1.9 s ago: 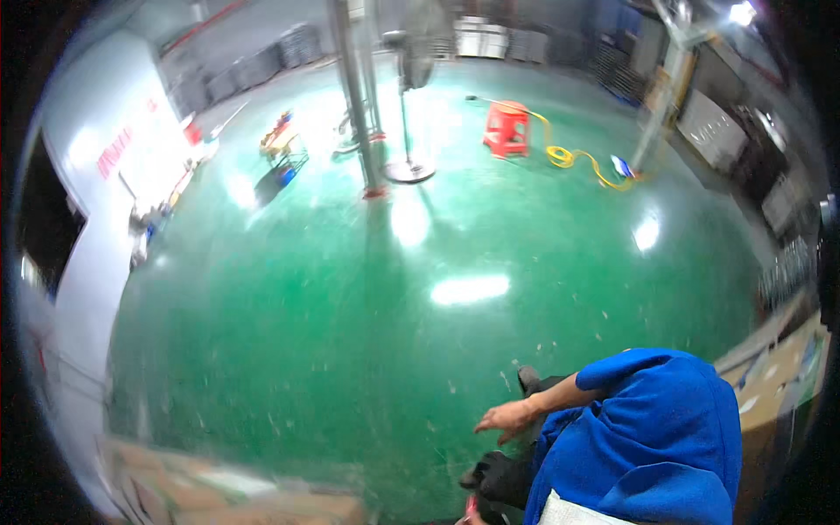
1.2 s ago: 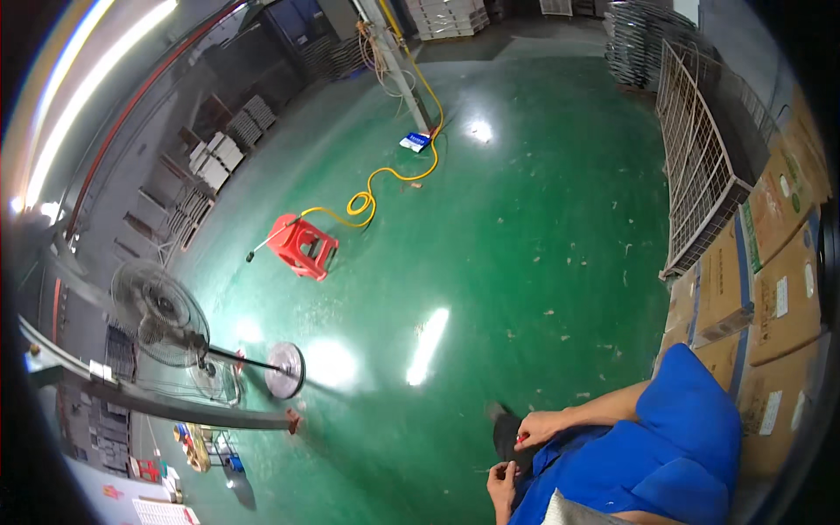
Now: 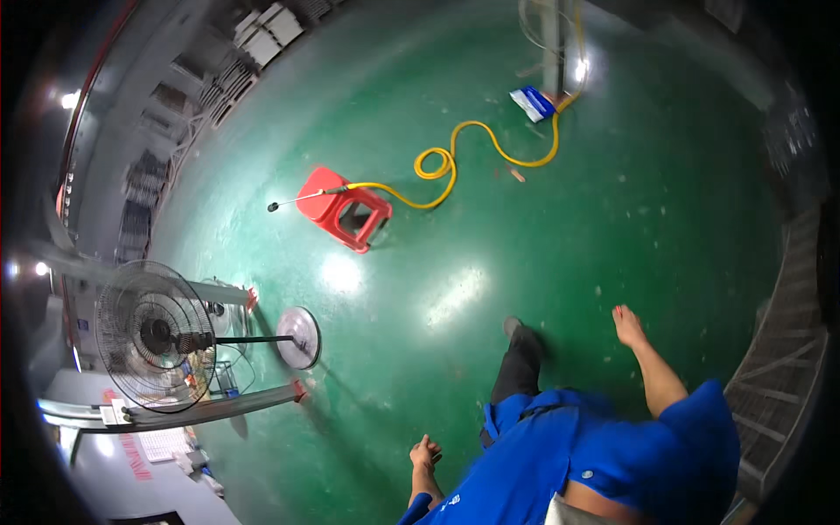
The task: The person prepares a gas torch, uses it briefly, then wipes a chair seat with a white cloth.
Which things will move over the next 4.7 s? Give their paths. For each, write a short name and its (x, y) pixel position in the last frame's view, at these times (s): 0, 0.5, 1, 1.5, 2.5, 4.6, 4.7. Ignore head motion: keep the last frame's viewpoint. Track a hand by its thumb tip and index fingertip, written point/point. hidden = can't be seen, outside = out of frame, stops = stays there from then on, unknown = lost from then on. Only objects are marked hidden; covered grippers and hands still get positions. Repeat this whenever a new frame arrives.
long gas torch with yellow hose: (310, 196) (310, 196) (310, 196) (315, 193) (254, 116) (276, 111) (276, 111)
red lighter: hidden hidden (473, 114) (425, 103) (280, 62) (267, 59) (266, 60)
left hand: (426, 428)/(429, 433) (354, 246)/(357, 256) (334, 186)/(331, 202) (341, 181)/(340, 194) (266, 113)/(272, 118) (279, 117)/(286, 121) (279, 117)/(286, 121)
right hand: (616, 308)/(620, 313) (583, 259)/(590, 267) (468, 114)/(478, 120) (421, 102)/(429, 105) (280, 60)/(279, 67) (264, 61)/(267, 61) (264, 61)/(267, 60)

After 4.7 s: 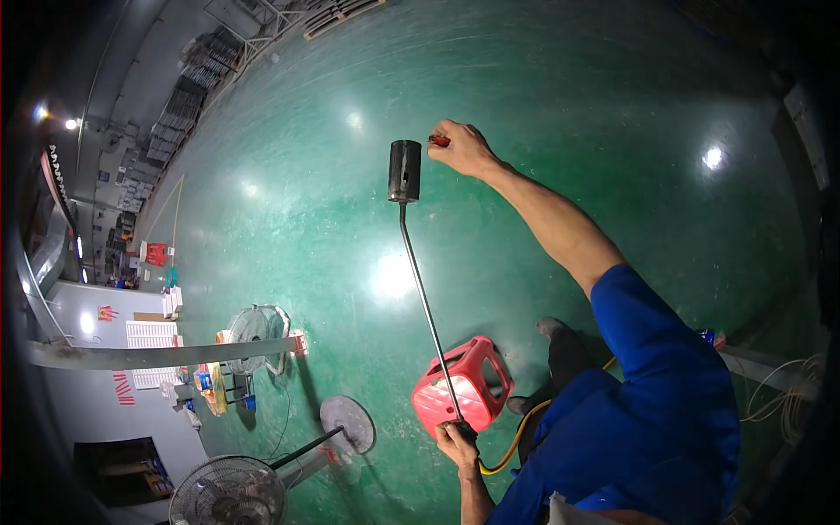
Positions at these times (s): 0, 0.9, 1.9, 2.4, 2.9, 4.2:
long gas torch with yellow hose: (425, 304) (418, 304) (422, 305) (424, 307) (426, 308) (415, 327)
red lighter: (440, 140) (440, 143) (430, 140) (434, 146) (495, 214) hidden
right hand: (433, 149)/(439, 139) (432, 151)/(444, 150) (423, 149)/(433, 147) (427, 155)/(437, 151) (483, 218)/(499, 228) (513, 277)/(525, 285)

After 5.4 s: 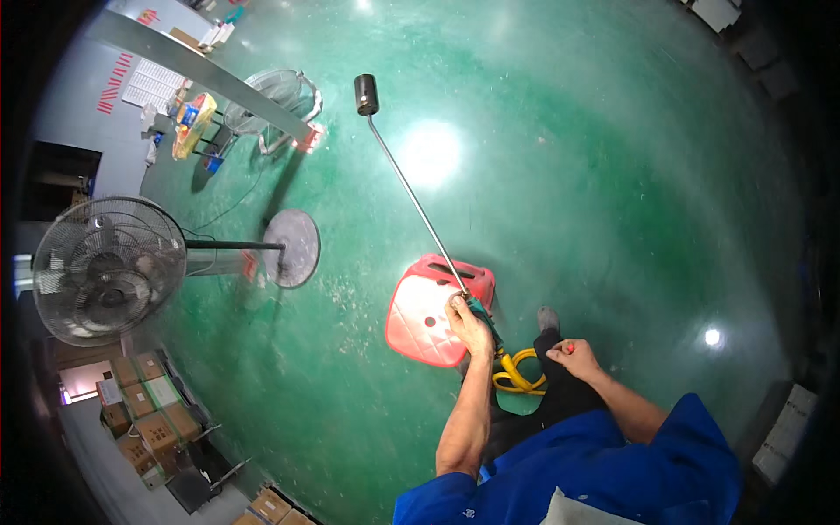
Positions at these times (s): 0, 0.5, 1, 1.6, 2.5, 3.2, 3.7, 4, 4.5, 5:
long gas torch with yellow hose: (419, 207) (355, 59) (298, 36) (220, 12) (144, 37) (160, 51) hidden hidden hidden hidden
red lighter: (568, 348) (566, 282) (555, 144) (450, 14) (242, 48) (281, 76) (379, 161) (325, 265) (288, 304) (271, 342)
left hand: (456, 297)/(465, 296) (467, 161)/(452, 164) (426, 37)/(412, 40) outside (167, 23)/(168, 26) (189, 56)/(186, 59) (263, 70)/(262, 70) (287, 98)/(290, 102) (332, 146)/(340, 144) (386, 239)/(392, 232)
right hand: (551, 354)/(557, 352) (545, 294)/(560, 295) (538, 150)/(557, 152) (431, 23)/(433, 17) (235, 55)/(237, 53) (269, 84)/(280, 83) (361, 157)/(371, 170) (322, 246)/(319, 262) (291, 291)/(281, 296) (280, 344)/(273, 332)

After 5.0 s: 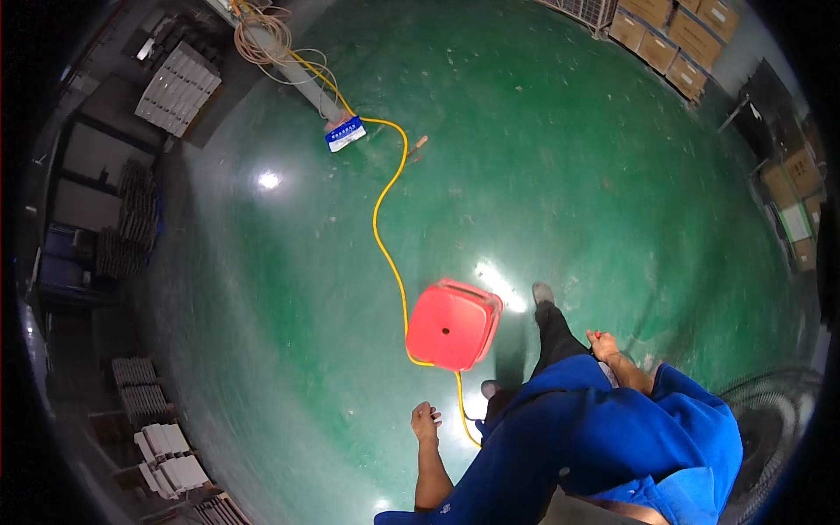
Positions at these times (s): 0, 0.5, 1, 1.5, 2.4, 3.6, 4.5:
red lighter: (596, 335) (548, 165) (588, 152) (465, 34) (256, 28) (322, 38) (396, 79)
left hand: (425, 405)/(425, 406) (474, 346)/(475, 352) (407, 131)/(408, 137) outside (376, 55)/(384, 63) (434, 45)/(441, 48) (410, 156)/(409, 162)
right hand: (585, 332)/(592, 343) (539, 167)/(549, 175) (578, 154)/(589, 162) (469, 28)/(475, 31) (254, 29)/(255, 33) (324, 40)/(329, 36) (396, 80)/(395, 78)

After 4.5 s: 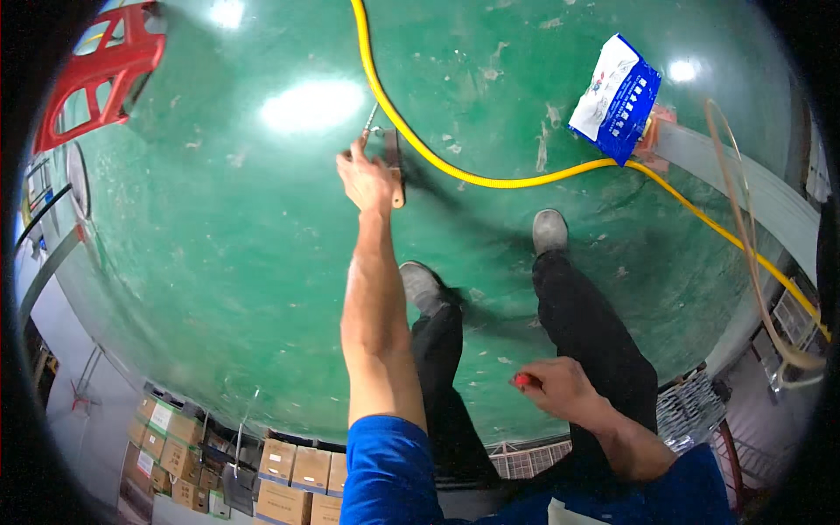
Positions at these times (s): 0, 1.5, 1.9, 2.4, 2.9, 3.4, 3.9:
red lighter: (524, 381) (513, 343) (431, 442) outside outside hidden outside
wooden-handled scraper and thin screwdriver: (394, 171) (385, 236) (339, 468) outside outside outside outside
left hand: (375, 161)/(365, 145) (386, 227)/(393, 225) (344, 469)/(352, 460) outside outside outside outside/(224, 524)
right hand: (519, 384)/(531, 381) (498, 354)/(524, 356) (430, 433)/(433, 431) outside (169, 520)/(172, 522) unknown

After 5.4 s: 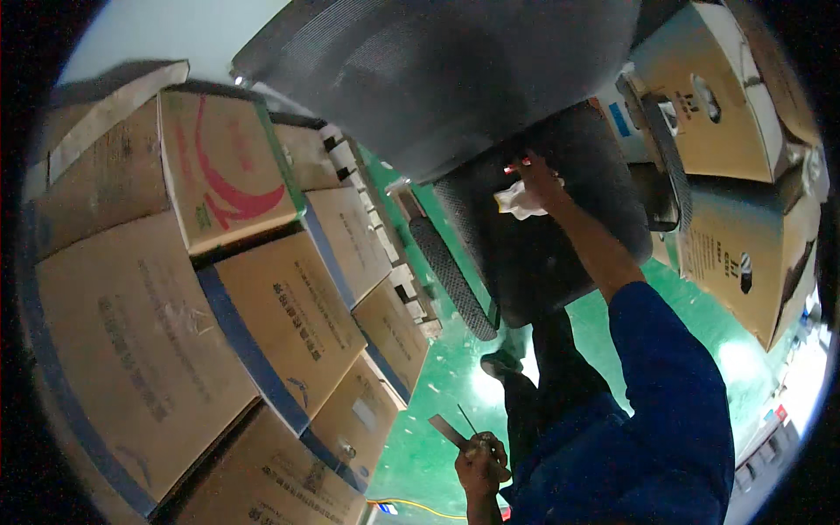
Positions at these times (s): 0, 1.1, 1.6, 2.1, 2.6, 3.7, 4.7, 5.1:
wooden-handled scraper and thin screwdriver: (465, 445) outside outside outside outside outside (478, 490) (521, 463)
left hand: (487, 443)/(487, 443) outside outside/(473, 523) outside outside outside (495, 487)/(498, 489) (539, 455)/(535, 460)
right hand: (519, 188)/(514, 164) outside outside (490, 515)/(482, 507) (452, 520)/(451, 515) (471, 469)/(475, 459) (567, 251)/(570, 248) (557, 158)/(557, 153)

